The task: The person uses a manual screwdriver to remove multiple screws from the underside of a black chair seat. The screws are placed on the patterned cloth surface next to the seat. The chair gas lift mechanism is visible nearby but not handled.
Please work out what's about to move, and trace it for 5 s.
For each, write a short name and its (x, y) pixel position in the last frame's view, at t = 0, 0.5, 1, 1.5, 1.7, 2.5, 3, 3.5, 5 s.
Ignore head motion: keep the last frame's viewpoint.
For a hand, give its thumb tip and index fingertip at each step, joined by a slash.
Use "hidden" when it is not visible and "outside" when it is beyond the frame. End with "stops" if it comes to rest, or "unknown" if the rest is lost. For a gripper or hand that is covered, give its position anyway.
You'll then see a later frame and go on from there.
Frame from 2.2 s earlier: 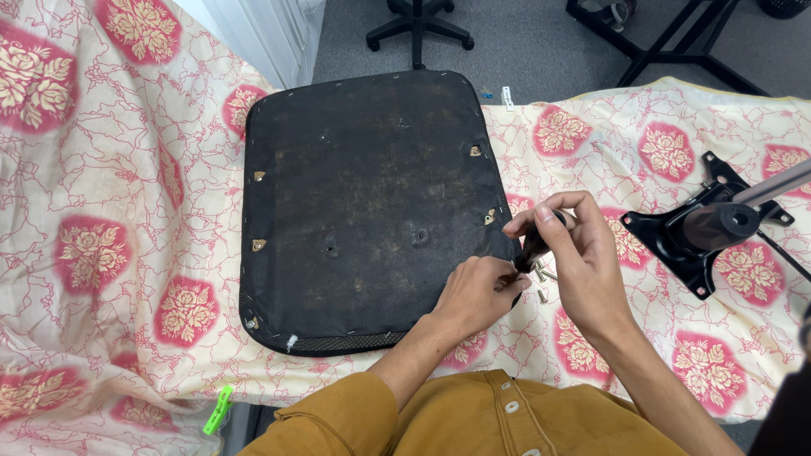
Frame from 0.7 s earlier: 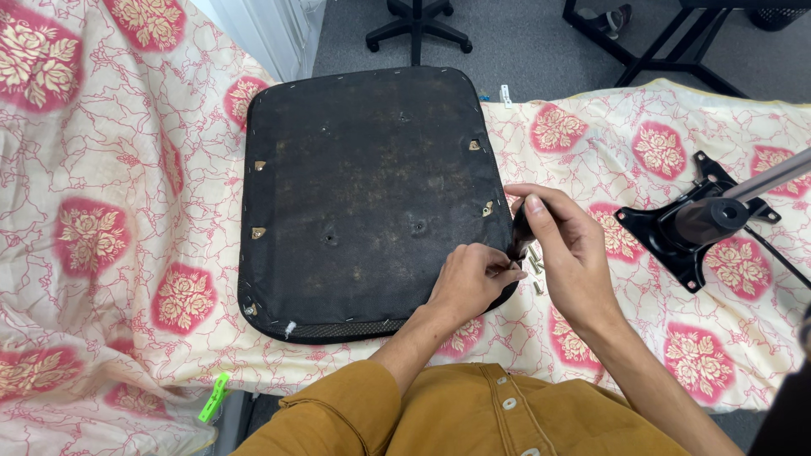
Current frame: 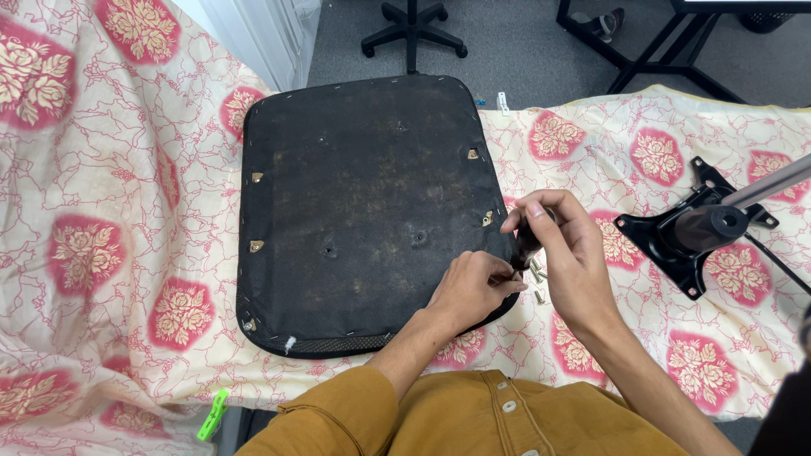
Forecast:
black-handled screwdriver: (526, 239) (514, 238) (511, 236) (512, 239) (514, 239) (511, 239) (512, 240) (506, 235) (522, 237)
left hand: (522, 285)/(514, 278) (519, 281)/(505, 287) (519, 282)/(507, 284) (516, 282)/(504, 286) (521, 281)/(509, 281) (515, 285)/(506, 282) (518, 285)/(501, 296) (517, 283)/(503, 287) (525, 282)/(511, 278)
right hand: (535, 209)/(518, 212) (527, 204)/(512, 208) (519, 208)/(509, 200) (524, 208)/(502, 203) (519, 206)/(504, 202) (528, 208)/(506, 204) (534, 202)/(497, 221) (516, 208)/(495, 198) (529, 201)/(517, 199)

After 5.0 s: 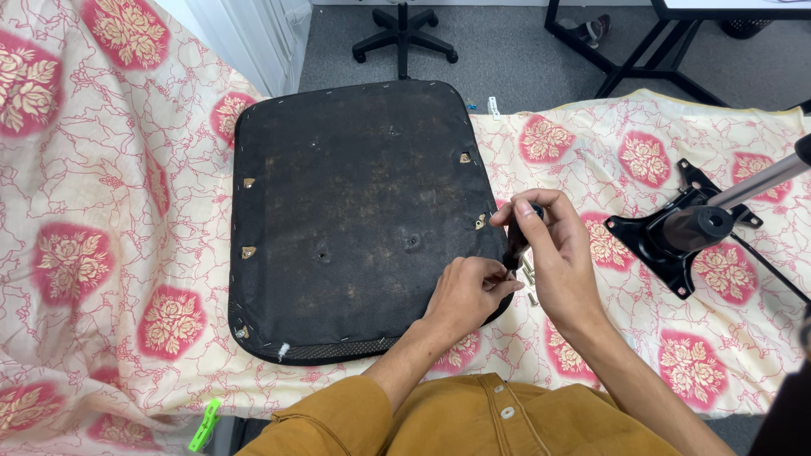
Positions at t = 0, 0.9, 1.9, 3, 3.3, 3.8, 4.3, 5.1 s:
black-handled screwdriver: (517, 238) (512, 242) (502, 250) (511, 245) (511, 238) (502, 242) (503, 243) (508, 249)
right hand: (523, 203)/(512, 201) (523, 206)/(489, 212) (507, 224)/(493, 226) (522, 212)/(513, 216) (531, 204)/(495, 209) (515, 207)/(494, 205) (523, 203)/(482, 226) (524, 224)/(487, 220)

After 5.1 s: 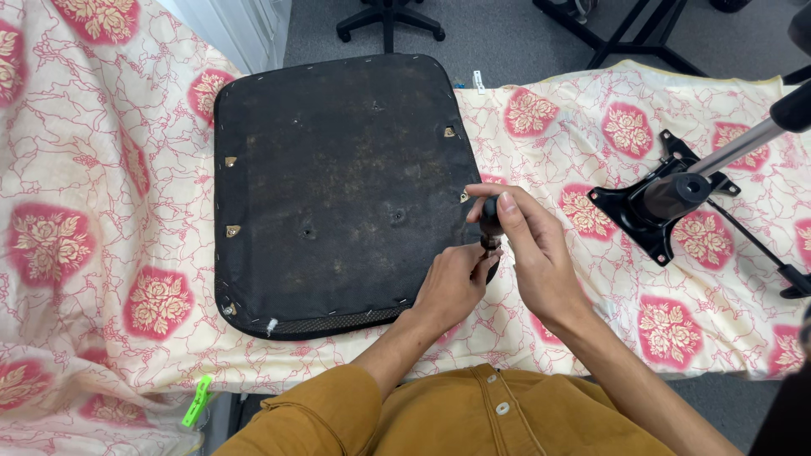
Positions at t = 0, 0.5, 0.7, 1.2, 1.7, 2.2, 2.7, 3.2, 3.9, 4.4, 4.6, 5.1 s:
left hand: (493, 256)/(481, 270) (495, 260)/(487, 263) (496, 258)/(486, 265) (496, 257)/(490, 253) (501, 260)/(485, 259) (507, 256)/(487, 246) (500, 256)/(487, 255) (499, 257)/(484, 266) (499, 254)/(490, 256) stops
right hand: (506, 199)/(470, 197) (519, 178)/(488, 213) (518, 182)/(492, 203) (514, 183)/(486, 186) (525, 179)/(481, 201) (519, 181)/(481, 193) (496, 187)/(468, 183) (510, 172)/(470, 204) (520, 169)/(479, 184) (526, 170)/(498, 201) (529, 169)/(486, 224) (490, 200)/(491, 209)

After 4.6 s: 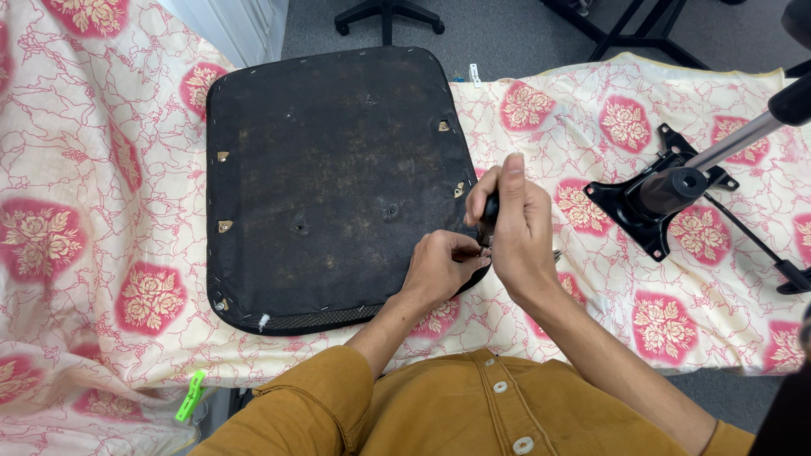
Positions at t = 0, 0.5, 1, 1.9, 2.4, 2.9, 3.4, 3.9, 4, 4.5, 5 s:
right hand: (521, 161)/(479, 217) (482, 193)/(484, 203) (488, 183)/(466, 180) (496, 169)/(486, 174) (486, 175)/(478, 170) (494, 183)/(456, 187) (490, 176)/(477, 186) (506, 170)/(462, 192) (490, 172)/(472, 188) (498, 170)/(456, 193) (490, 184)/(467, 203)

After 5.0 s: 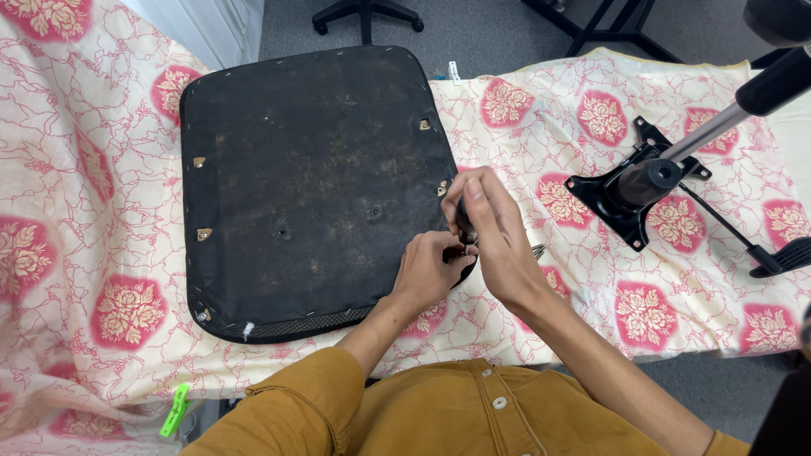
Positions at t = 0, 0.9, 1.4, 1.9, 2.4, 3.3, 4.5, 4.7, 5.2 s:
black-handled screwdriver: (465, 220) (460, 207) (463, 211) (477, 207) (472, 217) (484, 208) (486, 215) (480, 212) (475, 207)
right hand: (474, 186)/(452, 205) (479, 173)/(436, 195) (475, 173)/(458, 182) (507, 161)/(463, 186) (483, 183)/(457, 188) (512, 169)/(480, 181) (506, 167)/(486, 185) (493, 166)/(476, 184) (486, 156)/(470, 180)

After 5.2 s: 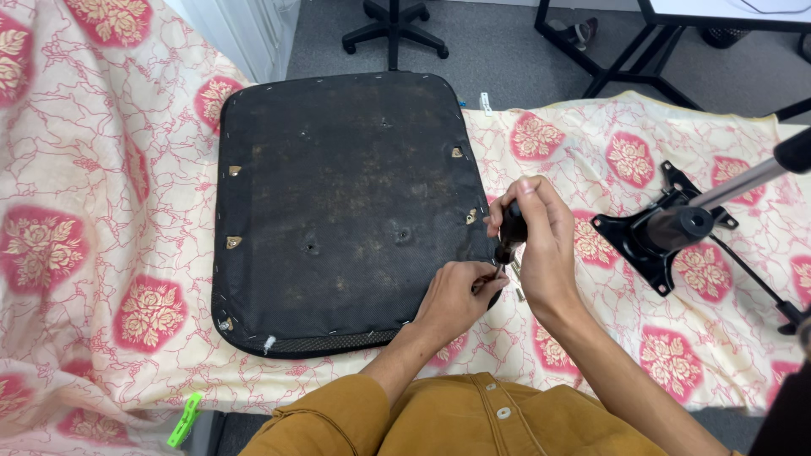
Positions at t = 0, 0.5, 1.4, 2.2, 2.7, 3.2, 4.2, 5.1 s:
left hand: (503, 282)/(499, 280) (508, 281)/(501, 276) (489, 284)/(493, 272) (493, 288)/(497, 278) (501, 292)/(486, 285) (496, 287)/(483, 289) (489, 292)/(486, 287) (491, 291)/(485, 283)
right hand: (526, 184)/(507, 206) (540, 192)/(527, 204) (510, 194)/(503, 193) (516, 184)/(484, 196) (519, 184)/(485, 210) (509, 189)/(497, 230) (508, 189)/(499, 230) (545, 173)/(498, 212)

